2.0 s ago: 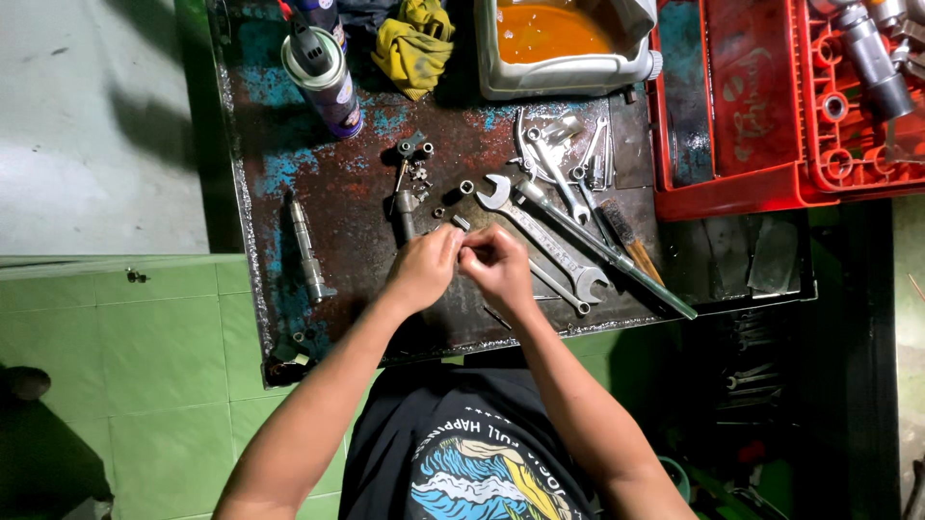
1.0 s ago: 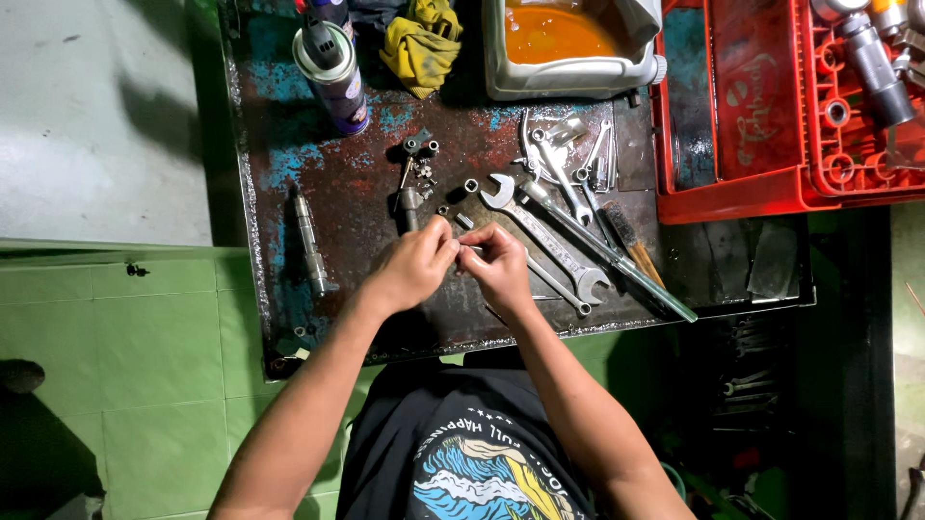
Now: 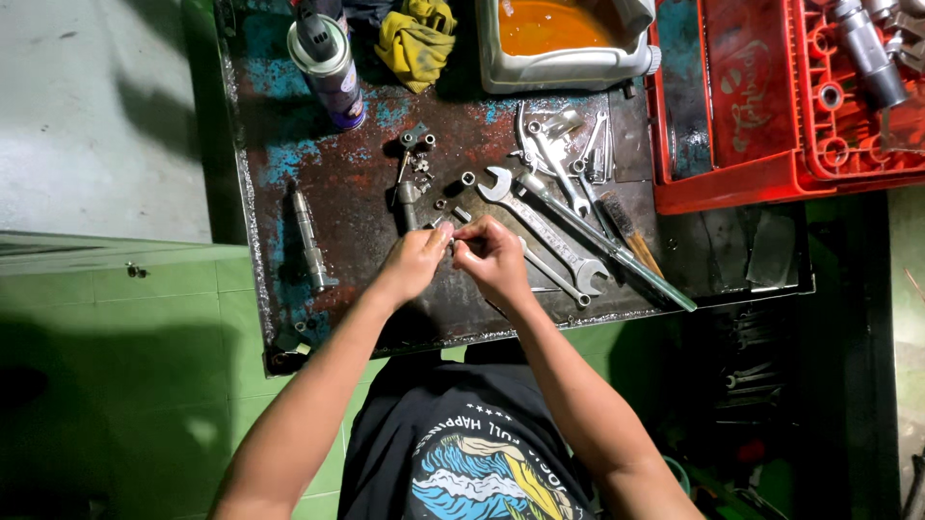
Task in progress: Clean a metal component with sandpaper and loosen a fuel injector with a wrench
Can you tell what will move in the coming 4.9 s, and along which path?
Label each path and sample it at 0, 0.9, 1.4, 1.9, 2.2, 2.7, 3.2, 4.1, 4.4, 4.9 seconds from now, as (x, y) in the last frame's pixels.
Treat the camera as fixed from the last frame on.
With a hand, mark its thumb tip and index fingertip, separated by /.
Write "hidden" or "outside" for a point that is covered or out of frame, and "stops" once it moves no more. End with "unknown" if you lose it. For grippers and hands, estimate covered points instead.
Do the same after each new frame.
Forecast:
small metal injector nozzle: hidden hidden hidden (516, 225) (525, 176) (541, 90) outside (462, 212) (436, 270) (441, 274)
thin metal nozzle needle: hidden hidden (483, 232) (467, 223) hidden hidden hidden hidden hidden (433, 273)
small dark piece of sandpaper: (457, 243) (457, 248) hidden hidden hidden (500, 227) stops
left hand: (443, 225)/(440, 263) (446, 228)/(446, 256) (473, 229)/(468, 245) (449, 217)/(462, 250) (495, 137)/(497, 176) (465, 191)/(476, 211) (468, 193)/(476, 211) (380, 262)/(385, 272) (376, 269)/(379, 278) (435, 273)/(425, 262)
right hand: (456, 244)/(457, 238) (458, 247)/(459, 239) (481, 238)/(480, 229) (500, 234)/(501, 204) (509, 146)/(501, 128) (530, 69)/(537, 53) (563, 2)/outside (463, 236)/(458, 220) (436, 275)/(441, 277) (446, 283)/(446, 270)

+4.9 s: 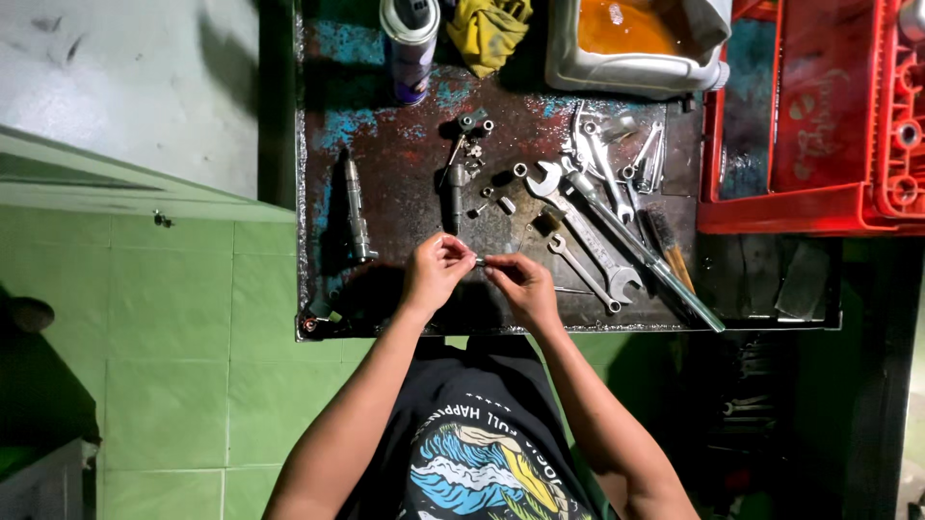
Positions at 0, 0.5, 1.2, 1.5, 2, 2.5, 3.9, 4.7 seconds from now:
purple spray can with red straw: (410, 43) (410, 43) (410, 43) (413, 36) (492, 203) (502, 197) (519, 181) (523, 181)
small metal injector nozzle: (481, 261) (491, 260) (404, 153) (349, 84) (440, 48) (475, 50) (535, 52) (533, 48)
thin metal nozzle needle: (473, 260) (446, 261) (436, 259) (436, 259) (436, 259) (436, 259) hidden hidden
left hand: (473, 260)/(464, 249) (433, 255)/(430, 254) (397, 194)/(390, 186) (369, 92)/(358, 83) (455, 55)/(450, 41) (479, 53)/(481, 36) (546, 61)/(532, 64) (548, 54)/(531, 63)
right hand: (486, 271)/(488, 258) (496, 265)/(495, 255) (419, 97)/(460, 36) (374, 49)/outside (462, 199)/(499, 130) (483, 184)/(515, 116) (496, 175)/(544, 119) (502, 172)/(555, 117)

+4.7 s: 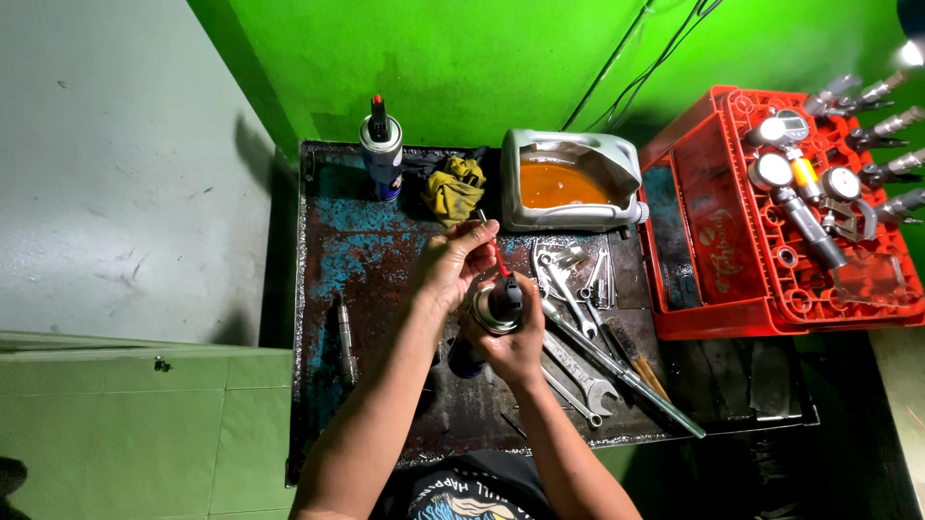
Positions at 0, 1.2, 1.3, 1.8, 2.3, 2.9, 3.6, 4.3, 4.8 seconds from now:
purple spray can with red straw: (488, 318) (661, 245) stops
small metal injector nozzle: (483, 220) (645, 169) (645, 166) (644, 163) (638, 162) (638, 163) (653, 167) stops
left hand: (494, 224)/(483, 229) (647, 175)/(650, 167) (647, 174)/(648, 166) (650, 171)/(642, 169) (654, 170)/(636, 174) (660, 172)/(638, 176) (662, 174)/(657, 168) (653, 171)/(649, 167) (655, 175)/(653, 170)
right hand: (467, 316)/(503, 272) (633, 241)/(675, 211) (633, 240)/(675, 210) (636, 241)/(676, 208) (640, 244)/(679, 209) (640, 245)/(681, 210) (637, 245)/(672, 212) stops

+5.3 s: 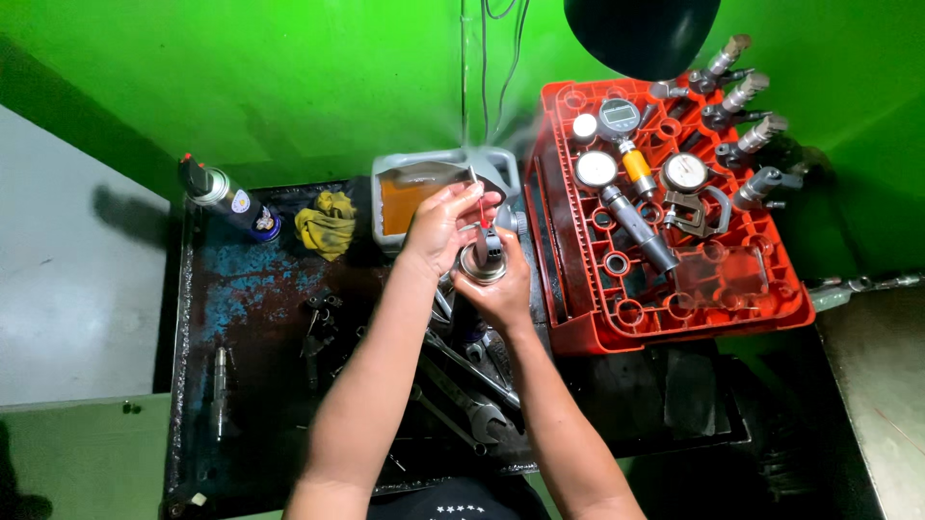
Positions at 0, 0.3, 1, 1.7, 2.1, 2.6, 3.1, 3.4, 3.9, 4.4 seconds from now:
purple spray can with red straw: (483, 267) (480, 280) (479, 273) (481, 275) (478, 274) (474, 278) (445, 289) (295, 283) (210, 275) (210, 275)
small metal injector nozzle: (473, 176) (472, 183) (464, 184) (463, 189) (460, 188) (457, 186) (415, 193) (160, 308) (203, 392) (270, 365)
left hand: (481, 188)/(482, 184) (485, 195)/(474, 187) (479, 190)/(469, 193) (470, 192)/(473, 186) (465, 192)/(471, 184) (466, 194)/(470, 188) (424, 196)/(427, 203) (166, 306)/(173, 310) (197, 401)/(196, 392) (260, 370)/(265, 361)
right hand: (453, 272)/(484, 230) (452, 284)/(480, 237) (451, 280)/(476, 236) (457, 272)/(488, 231) (448, 271)/(478, 233) (442, 275)/(473, 237) (407, 290)/(436, 247) (246, 312)/(251, 251) (224, 314)/(220, 295) (286, 400)/(281, 388)

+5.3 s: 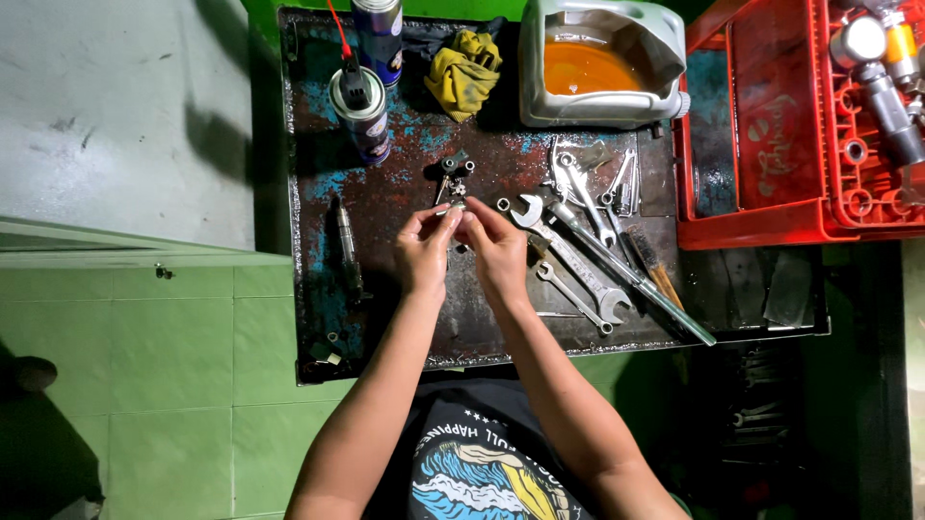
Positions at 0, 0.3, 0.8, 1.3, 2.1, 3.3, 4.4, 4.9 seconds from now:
small metal injector nozzle: (451, 205) (455, 219) (430, 227) (408, 234) stops
long steel fuel injector: (348, 248) (348, 248) (348, 248) (345, 244) (487, 288) (488, 294) (466, 290) (479, 297)
short combination wrench: (572, 296) (572, 296) (572, 296) (572, 296) (572, 296) (530, 315) (515, 329) (522, 333)
left hand: (462, 210)/(450, 205) (459, 225)/(451, 216) (372, 235)/(371, 223) (365, 265)/(336, 257) (481, 309)/(491, 303) (488, 305)/(496, 296) (483, 309)/(472, 301) (484, 313)/(469, 302)
right hand: (466, 212)/(469, 197) (460, 208)/(462, 211) (399, 234)/(401, 227) (479, 290)/(483, 278) (501, 282)/(495, 269) (557, 326)/(544, 317) (556, 309)/(554, 298) (589, 219)/(590, 195)

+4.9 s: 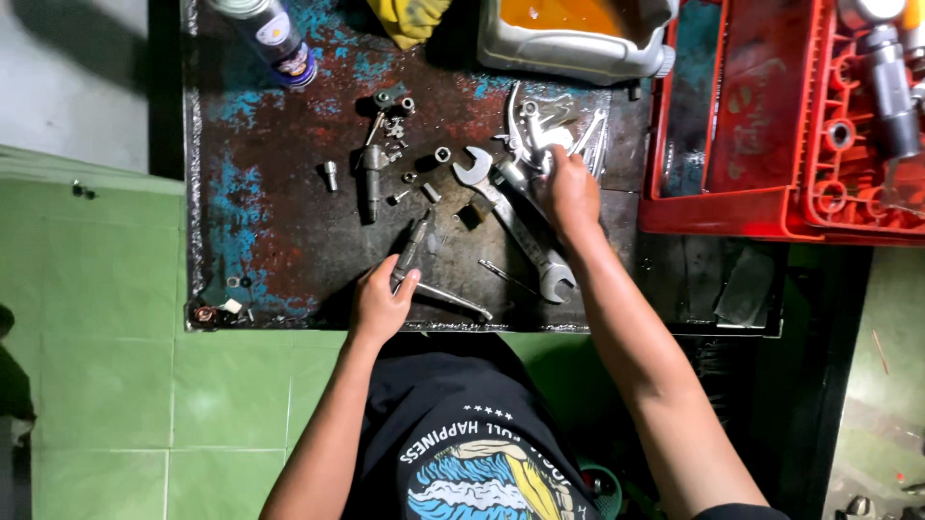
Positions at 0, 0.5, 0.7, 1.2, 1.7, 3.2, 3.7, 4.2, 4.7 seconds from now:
long combination wrench: (539, 142) (509, 183) (458, 218) (455, 232) (473, 244) stops
dark steel combination wrench: (574, 200) (574, 200) (574, 200) (574, 200) (574, 200) (590, 197) (563, 274) (554, 277) (553, 275)
left hand: (412, 272)/(400, 259) (413, 269)/(404, 257) (413, 268)/(404, 254) (411, 263)/(399, 251) (415, 267)/(398, 251) (430, 271)/(429, 207) (427, 271)/(428, 210) stops
right hand: (544, 182)/(548, 155) (517, 220)/(524, 204) (479, 244)/(471, 229) (470, 244)/(463, 241) (558, 247)/(555, 241) (612, 228)/(618, 214) (587, 277)/(604, 284) (589, 288)/(599, 284) (580, 285)/(587, 282)

